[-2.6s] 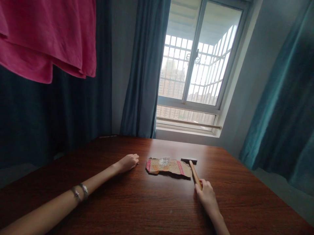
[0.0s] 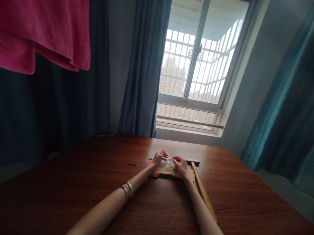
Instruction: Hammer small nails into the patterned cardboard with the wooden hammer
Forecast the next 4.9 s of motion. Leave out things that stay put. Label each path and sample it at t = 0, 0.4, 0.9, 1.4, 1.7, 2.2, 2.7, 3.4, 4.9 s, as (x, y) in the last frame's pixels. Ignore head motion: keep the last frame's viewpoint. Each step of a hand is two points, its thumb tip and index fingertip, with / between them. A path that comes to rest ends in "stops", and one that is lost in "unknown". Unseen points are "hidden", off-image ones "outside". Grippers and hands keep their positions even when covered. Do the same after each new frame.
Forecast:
wooden-handled hammer: (200, 183) (200, 183) (200, 183) (200, 183) (200, 183) (200, 183) (201, 186) (203, 177) (186, 174)
left hand: (166, 150)/(168, 152) (168, 153)/(168, 153) (171, 162)/(172, 159) (172, 162)/(171, 161) stops
right hand: (173, 159)/(172, 158) (173, 160)/(171, 160) (172, 163)/(170, 163) (172, 163)/(170, 163) (172, 163)/(170, 163) (186, 163)/(184, 161) (206, 203)/(211, 198) (207, 187)/(207, 194) (193, 188)/(191, 180)

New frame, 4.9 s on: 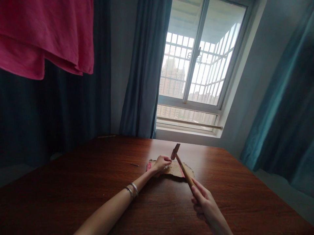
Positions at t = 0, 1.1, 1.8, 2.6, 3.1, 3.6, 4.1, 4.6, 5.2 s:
wooden-handled hammer: (185, 172) (186, 172) (184, 173) (203, 177) (202, 178) (202, 180) (203, 183) stops
left hand: (171, 162)/(171, 162) (171, 163)/(171, 163) (171, 163)/(171, 163) (171, 163)/(171, 163) (171, 163)/(172, 163) (172, 164)/(171, 156) (142, 161)/(140, 158) (144, 163)/(138, 163) (139, 167)/(137, 163)
right hand: (192, 185)/(191, 178) (192, 184)/(191, 178) (191, 185)/(190, 178) (209, 187)/(208, 183) (209, 191)/(208, 185) (209, 193)/(207, 187) (197, 170)/(195, 166) (182, 160)/(181, 159) (185, 162)/(183, 162)

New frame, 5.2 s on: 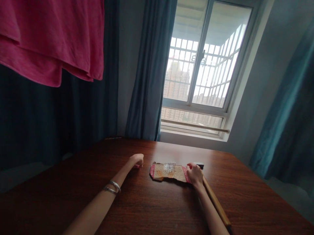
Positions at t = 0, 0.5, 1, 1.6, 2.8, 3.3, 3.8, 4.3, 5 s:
wooden-handled hammer: (210, 191) (210, 191) (210, 191) (210, 191) (210, 191) (210, 191) (210, 191) (210, 191) (197, 174)
small metal nail: hidden (162, 150) (175, 157) (184, 158) (176, 164) hidden hidden hidden hidden
left hand: (143, 169)/(141, 165) (161, 154)/(160, 155) (175, 161)/(174, 163) (169, 157)/(171, 156) (175, 160)/(177, 157) (176, 163)/(177, 162) (177, 165)/(177, 164) stops
right hand: (189, 166)/(187, 166) (180, 163)/(177, 160) (176, 161)/(174, 160) (184, 161)/(182, 161) (178, 165)/(175, 165) stops

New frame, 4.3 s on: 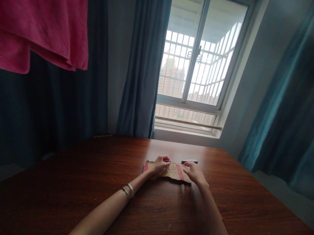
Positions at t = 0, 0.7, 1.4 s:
wooden-handled hammer: (190, 163) (200, 178) (186, 174)

